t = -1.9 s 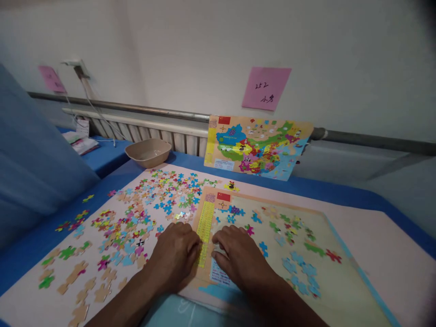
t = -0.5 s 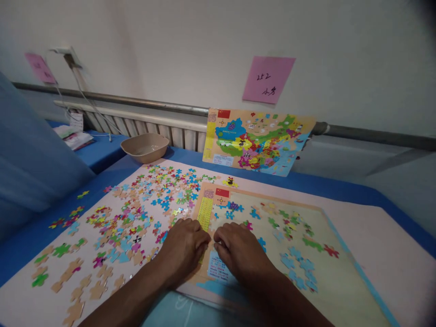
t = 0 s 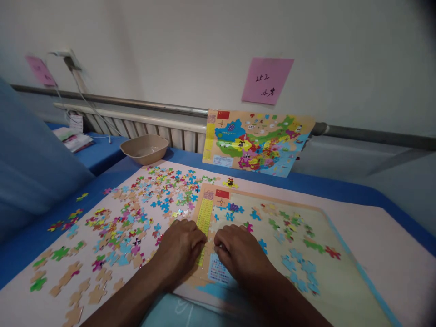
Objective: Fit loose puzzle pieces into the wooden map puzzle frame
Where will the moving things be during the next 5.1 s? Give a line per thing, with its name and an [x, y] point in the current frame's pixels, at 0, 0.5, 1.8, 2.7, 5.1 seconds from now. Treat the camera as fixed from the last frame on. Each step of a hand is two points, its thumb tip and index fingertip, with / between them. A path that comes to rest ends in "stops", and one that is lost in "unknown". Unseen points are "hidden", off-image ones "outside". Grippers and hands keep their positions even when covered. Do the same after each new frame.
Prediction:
tan puzzle piece: [211, 243] [211, 245] [212, 246] [212, 235] [212, 235]
left hand: [201, 238]/[204, 247] [201, 242]/[204, 250] [201, 247]/[202, 253] [145, 214]/[150, 216] [147, 211]/[153, 214]
right hand: [218, 248]/[217, 249] [219, 249]/[217, 249] [220, 247]/[218, 248] [234, 236]/[235, 243] unknown

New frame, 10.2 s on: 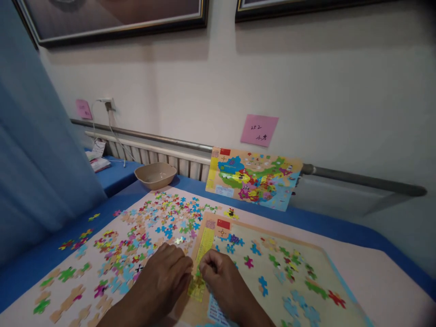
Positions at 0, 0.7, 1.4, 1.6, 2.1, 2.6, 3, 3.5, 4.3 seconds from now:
green and tan puzzle piece: [198, 282] [200, 274] [199, 277] [198, 280] [198, 279] [200, 279] [203, 275] [202, 276] [209, 282]
left hand: [186, 265]/[192, 269] [189, 263]/[190, 272] [191, 265]/[192, 273] [191, 264]/[191, 275] [191, 264]/[192, 274] [192, 264]/[192, 274] [195, 268]/[196, 273] [199, 268]/[193, 276] [206, 273]/[201, 283]
right hand: [204, 268]/[202, 274] [215, 255]/[213, 261] [209, 270]/[205, 271] [208, 270]/[204, 271] [208, 271]/[204, 270] [209, 271]/[205, 272] [216, 267]/[212, 265] [226, 271]/[225, 273] [224, 271]/[226, 273]

